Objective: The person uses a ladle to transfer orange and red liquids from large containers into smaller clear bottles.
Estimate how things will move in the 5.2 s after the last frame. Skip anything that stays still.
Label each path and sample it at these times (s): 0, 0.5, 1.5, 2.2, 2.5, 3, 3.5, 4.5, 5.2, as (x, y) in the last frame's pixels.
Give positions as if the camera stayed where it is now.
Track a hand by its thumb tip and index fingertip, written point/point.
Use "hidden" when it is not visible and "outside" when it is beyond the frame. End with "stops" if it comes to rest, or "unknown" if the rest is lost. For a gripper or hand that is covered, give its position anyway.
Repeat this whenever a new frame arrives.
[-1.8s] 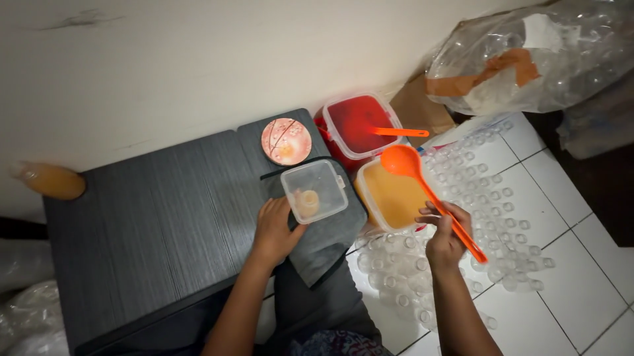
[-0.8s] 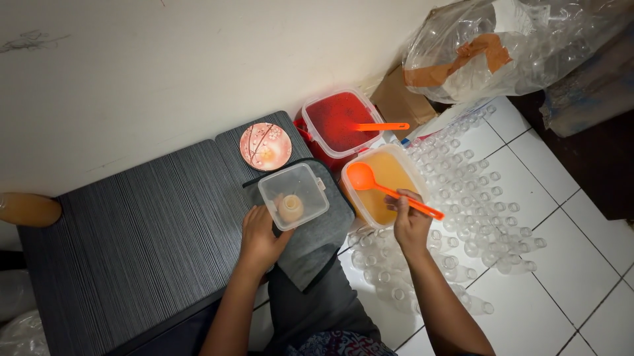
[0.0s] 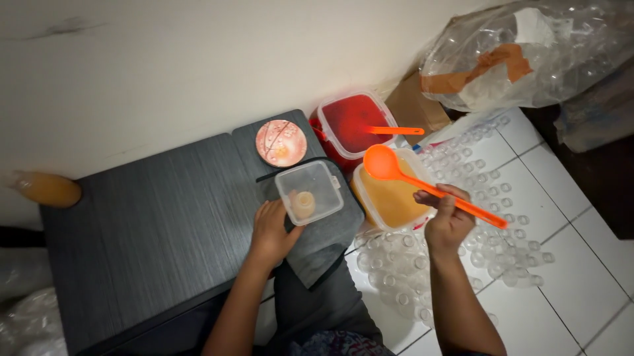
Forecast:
orange plastic ladle: (423, 185) (368, 194) (354, 213) (380, 211) (418, 192) (397, 198) (415, 194) (386, 193) (360, 198)
right hand: (451, 195)/(439, 186) (399, 209)/(388, 194) (365, 240)/(362, 227) (392, 246)/(390, 236) (429, 201)/(427, 196) (402, 204)/(402, 198) (434, 197)/(427, 192) (412, 194)/(404, 187) (379, 204)/(372, 194)

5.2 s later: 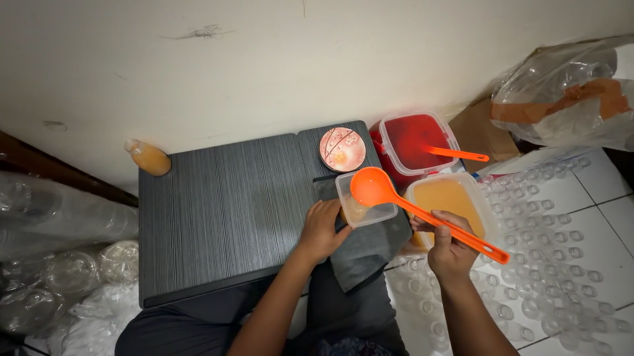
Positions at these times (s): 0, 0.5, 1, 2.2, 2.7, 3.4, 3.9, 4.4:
orange plastic ladle: (418, 213) (415, 214) (411, 221) (478, 206) (453, 221) (469, 221) (484, 213) (421, 214)
right hand: (437, 221)/(431, 211) (438, 226)/(431, 213) (429, 237)/(426, 224) (502, 242)/(500, 225) (454, 234)/(458, 228) (487, 229)/(482, 222) (525, 231)/(508, 216) (445, 229)/(440, 215)

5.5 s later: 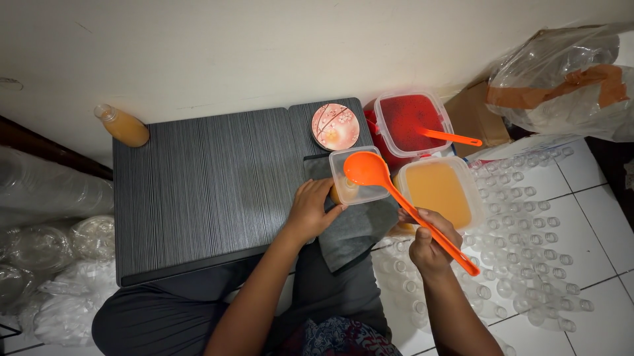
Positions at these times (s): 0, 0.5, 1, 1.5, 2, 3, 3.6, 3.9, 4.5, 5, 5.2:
orange plastic ladle: (404, 205) (396, 217) (443, 173) (377, 122) (367, 123) stops
clear square plastic funnel: (359, 176) (358, 176) (359, 176) (358, 180) (359, 181) (374, 131) (354, 134) stops
small clear plastic bottle: (345, 190) (344, 190) (344, 189) (346, 192) (346, 191) (346, 192) (345, 192) (347, 192) (287, 189) (160, 160) (140, 156)
left hand: (344, 208)/(337, 180) (343, 208)/(336, 180) (343, 209)/(336, 181) (343, 209)/(338, 181) (343, 209)/(337, 183) (345, 209)/(340, 176) (346, 209)/(339, 175) (344, 211)/(338, 176) (171, 173)/(157, 158) (123, 163)/(109, 141) (128, 161)/(117, 139)
right hand: (420, 227)/(418, 210) (402, 245)/(400, 239) (473, 201)/(460, 194) (399, 108)/(388, 113) (383, 112)/(379, 129) (394, 138)/(386, 145) (370, 150)/(364, 152) (366, 192)/(377, 173) (281, 208)/(291, 173) (157, 182)/(156, 147) (140, 177)/(143, 140)

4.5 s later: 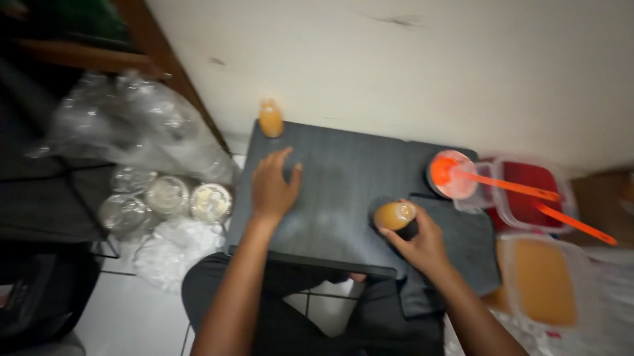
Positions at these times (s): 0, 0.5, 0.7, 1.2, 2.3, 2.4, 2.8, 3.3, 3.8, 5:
small clear plastic bottle: (394, 216) (287, 150) (272, 142) (269, 136) (265, 135) (264, 135) (265, 135) (264, 135) (261, 136) (296, 141)
left hand: (299, 168)/(291, 150) (258, 146)/(252, 124) (261, 145)/(256, 124) (256, 145)/(259, 127) (254, 148)/(258, 127) (253, 148)/(258, 126) (254, 148)/(259, 127) (256, 150)/(259, 128) (255, 150)/(258, 129) (517, 313)/(523, 306)
right hand: (383, 232)/(403, 203) (283, 171)/(293, 141) (271, 162)/(284, 132) (272, 155)/(284, 129) (275, 155)/(283, 131) (275, 156)/(283, 131) (275, 157)/(283, 131) (275, 157)/(285, 126) (270, 157)/(275, 126) (602, 332)/(607, 328)

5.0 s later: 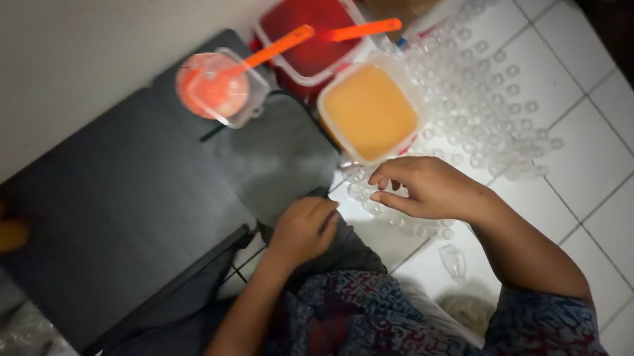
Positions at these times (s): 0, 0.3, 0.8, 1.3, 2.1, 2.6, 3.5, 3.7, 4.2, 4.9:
orange plastic ladle: (248, 64) (248, 64) (248, 64) (248, 64) (248, 64) (248, 64) (248, 64) (248, 64) (269, 93) (383, 122)
clear square plastic funnel: (228, 88) (228, 88) (228, 88) (228, 88) (228, 88) (249, 110) (263, 156) (265, 157) (256, 165) (268, 167)
small clear plastic bottle: hidden (403, 176) (398, 190) (357, 210) (264, 174) (263, 176) (264, 175) (264, 175) (262, 177) (270, 179)
left hand: (336, 217)/(338, 206) (378, 197)/(381, 182) (385, 203)/(388, 188) (360, 224)/(351, 192) (278, 188)/(253, 154) (277, 189)/(254, 156) (278, 189)/(259, 162) (275, 189)/(259, 163) (277, 191)/(257, 158) (285, 193)/(263, 161)
right hand: (377, 198)/(381, 191) (408, 185)/(413, 168) (398, 196)/(403, 180) (354, 226)/(356, 204) (279, 129)/(278, 130) (286, 118)/(283, 122) (290, 126)/(296, 135) (291, 123)/(292, 132) (275, 79)/(278, 77) (398, 119)/(389, 117)

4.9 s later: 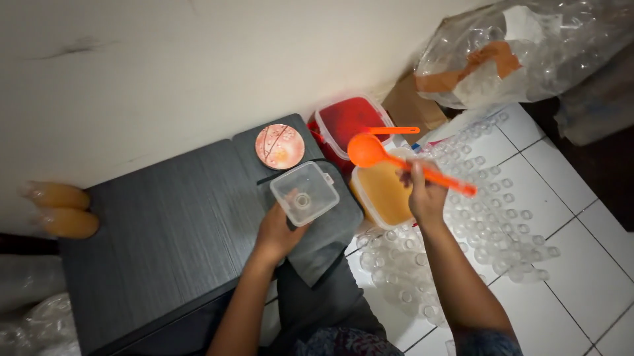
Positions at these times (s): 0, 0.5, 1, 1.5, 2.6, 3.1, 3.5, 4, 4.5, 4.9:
orange plastic ladle: (404, 165) (401, 192) (409, 196) (421, 191) (413, 194) (415, 191) (401, 195) (390, 196) (398, 192) (403, 196)
clear square plastic funnel: (304, 193) (303, 194) (302, 194) (301, 193) (300, 194) (303, 194) (324, 197) (335, 196) stops
small clear plastic bottle: (299, 207) (299, 206) (298, 206) (298, 206) (297, 205) (300, 206) (316, 210) (326, 209) stops
left hand: (312, 220)/(294, 190) (316, 217)/(295, 190) (314, 217)/(294, 189) (312, 217)/(292, 190) (311, 219)/(293, 190) (313, 217)/(294, 190) (328, 225)/(315, 193) (333, 227)/(323, 192) stops
right hand: (416, 163)/(408, 162) (401, 198)/(397, 195) (406, 191)/(400, 196) (431, 188)/(422, 188) (423, 189)/(413, 190) (423, 193)/(416, 190) (401, 199)/(401, 194) (389, 202)/(390, 196) (402, 197)/(401, 191) (409, 197)/(407, 192)

